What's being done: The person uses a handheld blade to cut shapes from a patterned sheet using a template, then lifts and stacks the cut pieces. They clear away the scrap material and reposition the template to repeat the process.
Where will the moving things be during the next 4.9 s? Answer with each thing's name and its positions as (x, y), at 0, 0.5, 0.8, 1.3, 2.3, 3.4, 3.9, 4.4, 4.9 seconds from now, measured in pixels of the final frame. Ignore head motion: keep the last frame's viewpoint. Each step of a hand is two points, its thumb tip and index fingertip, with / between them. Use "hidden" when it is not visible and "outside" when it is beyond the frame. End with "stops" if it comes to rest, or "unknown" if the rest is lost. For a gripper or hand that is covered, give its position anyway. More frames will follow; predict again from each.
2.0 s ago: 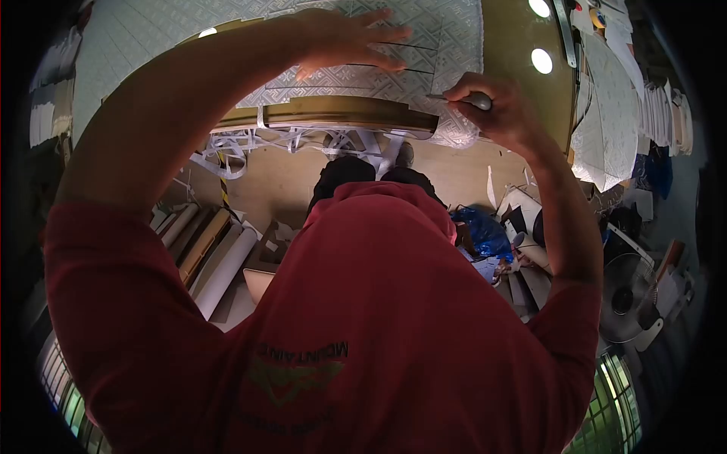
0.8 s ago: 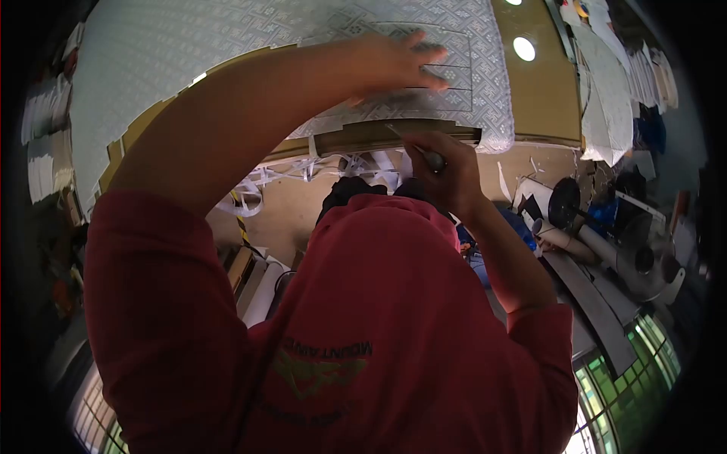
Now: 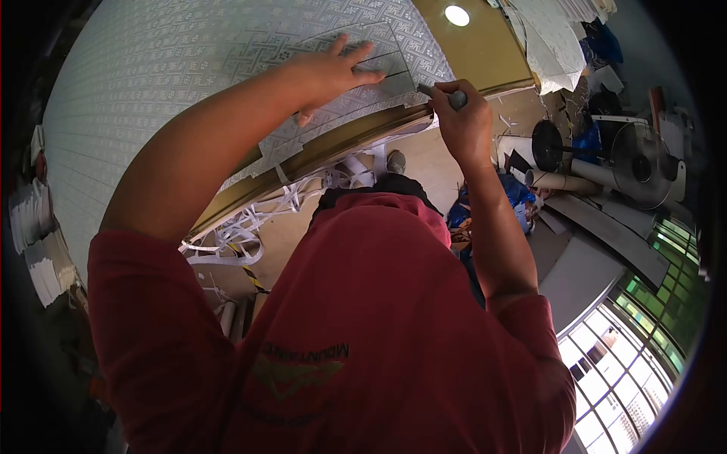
hand blade with gray rounded handle: (444, 95) (444, 94) (442, 90) (427, 69) (417, 7) (402, 20) (388, 29) (382, 31) (381, 1)
clear plastic template with dark lines: (338, 79) (340, 78) (340, 80) (332, 79) (329, 78) (329, 79) (319, 84) (316, 82) (324, 77)
left hand: (296, 115)/(378, 77) (296, 112)/(377, 78) (295, 111)/(377, 78) (298, 106)/(376, 76) (345, 87)/(373, 78) (343, 88)/(376, 79) (378, 88)/(370, 53) (371, 103)/(382, 68) (347, 89)/(375, 77)
right hand: (435, 90)/(440, 89) (434, 88)/(438, 89) (431, 84)/(436, 86) (414, 66)/(424, 62) (412, 13)/(408, 9) (389, 26)/(389, 22) (378, 26)/(383, 22) (372, 29)/(379, 27) (378, 12)/(375, 7)

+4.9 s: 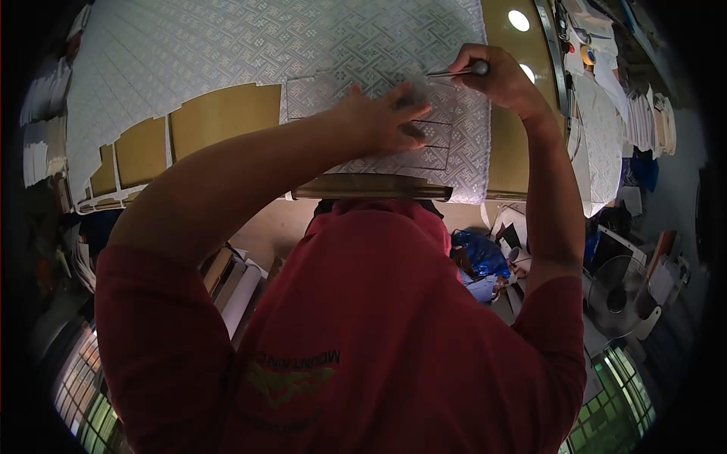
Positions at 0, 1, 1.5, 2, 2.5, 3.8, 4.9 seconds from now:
hand blade with gray rounded handle: (463, 70) (345, 56) (331, 42) (305, 41) (318, 29) (304, 60) (271, 150)
clear plastic template with dark lines: (369, 118) (364, 125) (362, 129) (361, 140) (364, 135) (364, 128) (374, 131)
left hand: (385, 143)/(417, 141) (403, 154)/(421, 142) (385, 146)/(418, 147) (405, 149)/(422, 143) (392, 154)/(416, 149) (411, 149)/(430, 117) (401, 163)/(429, 135)
right hand: (454, 80)/(454, 74) (338, 66)/(338, 58) (332, 55)/(329, 48) (313, 49)/(307, 48) (318, 39)/(312, 38) (296, 71)/(297, 62) (282, 149)/(274, 151)

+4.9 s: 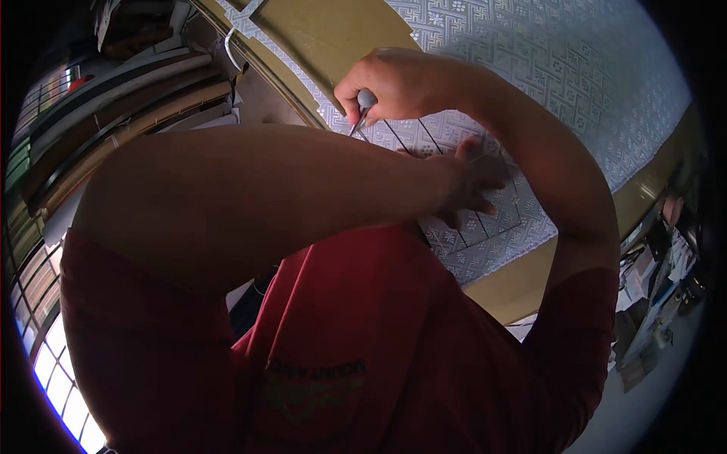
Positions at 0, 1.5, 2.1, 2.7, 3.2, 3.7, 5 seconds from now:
hand blade with gray rounded handle: (362, 112) (487, 253) (538, 196) (501, 166) (464, 205) (439, 167) (427, 198)
clear plastic template with dark lines: (441, 165) (440, 158) (510, 107) outside stops
cut patterned sheet pieces: hidden (439, 155) (439, 155) (439, 155) (437, 149) (434, 144) (419, 160)
left hand: (431, 218)/(470, 222) (400, 93)/(404, 85) (395, 101)/(396, 92) (391, 99)/(391, 91) (398, 99)/(402, 91) (390, 88)/(392, 80) (370, 96)/(371, 103)
right hand: (372, 122)/(363, 116) (460, 242)/(481, 240) (500, 183)/(529, 181) (464, 158)/(487, 154) (420, 203)/(444, 200) (394, 180)/(416, 158) (374, 201)/(395, 195)

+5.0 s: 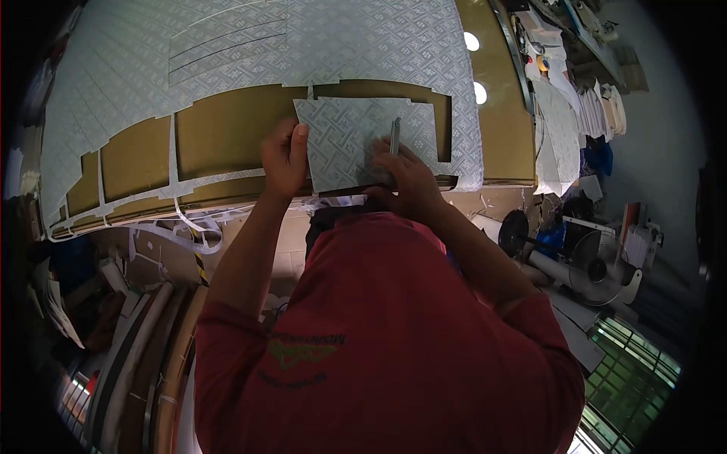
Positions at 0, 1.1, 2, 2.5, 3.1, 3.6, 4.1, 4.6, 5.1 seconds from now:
hand blade with gray rounded handle: (394, 142) (465, 141) (300, 256) (177, 296) (68, 239) (72, 204) (68, 222) (65, 166) (59, 190)
cut patterned sheet pieces: (366, 142) (372, 180) (252, 281) (194, 322) (93, 275) (83, 227) (71, 210) (72, 171) (63, 192)
left hand: (303, 128)/(307, 137) (352, 224)/(325, 218) (230, 333)/(218, 325) (189, 365)/(183, 362) (93, 318)/(90, 314) (74, 274)/(67, 260) (55, 244)/(48, 228) (55, 201)/(49, 190) (45, 215)/(41, 206)
right hand: (375, 185)/(379, 161) (448, 155)/(453, 138) (284, 262)/(288, 248) (179, 308)/(171, 297) (73, 251)/(65, 242) (74, 211)/(70, 200) (69, 224)/(66, 213) (65, 172)/(65, 159) (60, 195)/(59, 183)

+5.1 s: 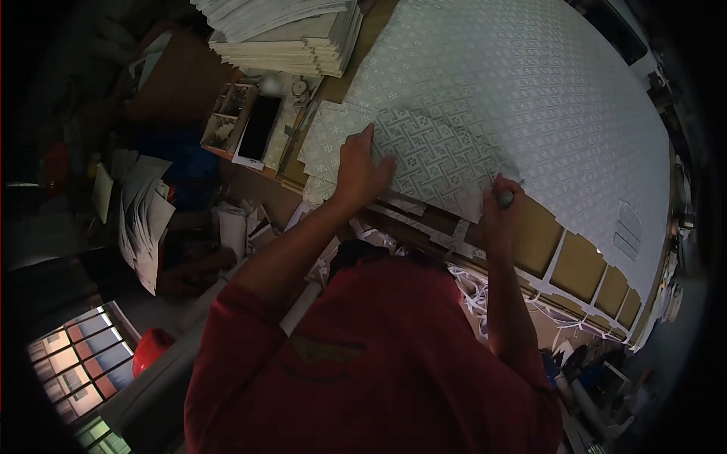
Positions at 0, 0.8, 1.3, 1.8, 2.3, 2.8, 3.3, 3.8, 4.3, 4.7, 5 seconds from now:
hand blade with gray rounded handle: (505, 195) (454, 182) (455, 184) (490, 180) (474, 184) (462, 191) (464, 190) (452, 205) (461, 207) (458, 204) (470, 214)
cut patterned sheet pieces: (433, 162) (384, 154) (380, 158) (396, 154) (385, 160) (391, 168) (398, 160) outside outside outside outside
left hand: (393, 159)/(371, 128) (319, 150)/(309, 126) (330, 144)/(327, 130) (327, 168)/(331, 141) (333, 164)/(315, 122) (341, 170)/(328, 136) (334, 171)/(327, 152) outside outside (326, 115)/(325, 94) (312, 185)/(309, 167)
right hand: (486, 191)/(501, 181) (430, 179)/(450, 169) (431, 184)/(449, 171) (461, 184)/(484, 160) (449, 185)/(472, 165) (442, 191)/(462, 174) (439, 188)/(466, 177) (436, 203)/(453, 192) (438, 208)/(454, 197) (436, 205)/(450, 193) (444, 213)/(458, 201)

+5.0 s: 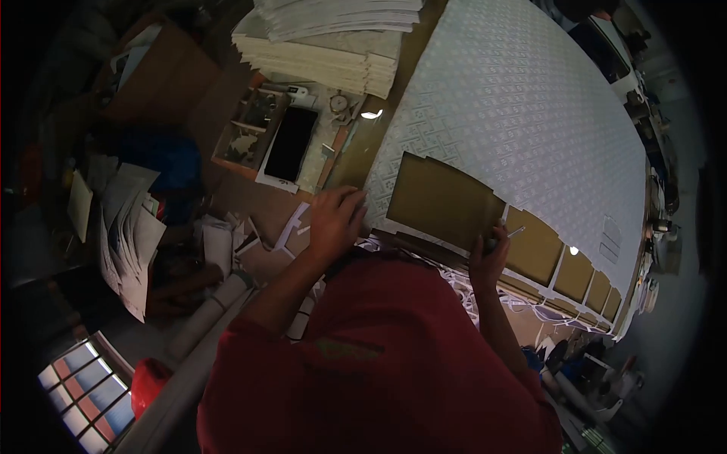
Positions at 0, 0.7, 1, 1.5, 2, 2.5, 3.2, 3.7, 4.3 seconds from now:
hand blade with gray rounded handle: (503, 238) (498, 234) (501, 234) (505, 248) (486, 376) (489, 389) (560, 338) (598, 297) (595, 297)
left hand: (362, 212)/(362, 195) (339, 217)/(348, 204) (339, 215)/(350, 208) (336, 210)/(338, 195) (449, 346)/(452, 339) (497, 361)/(503, 361) (539, 304)/(545, 302) (551, 286)/(561, 278) (552, 290)/(561, 281)
right hand: (479, 237)/(493, 227) (478, 235)/(491, 224) (479, 237)/(494, 228) (482, 254)/(497, 247) (478, 373)/(485, 374) (487, 383)/(490, 384) (555, 334)/(558, 334) (588, 301)/(597, 295) (587, 299)/(595, 293)

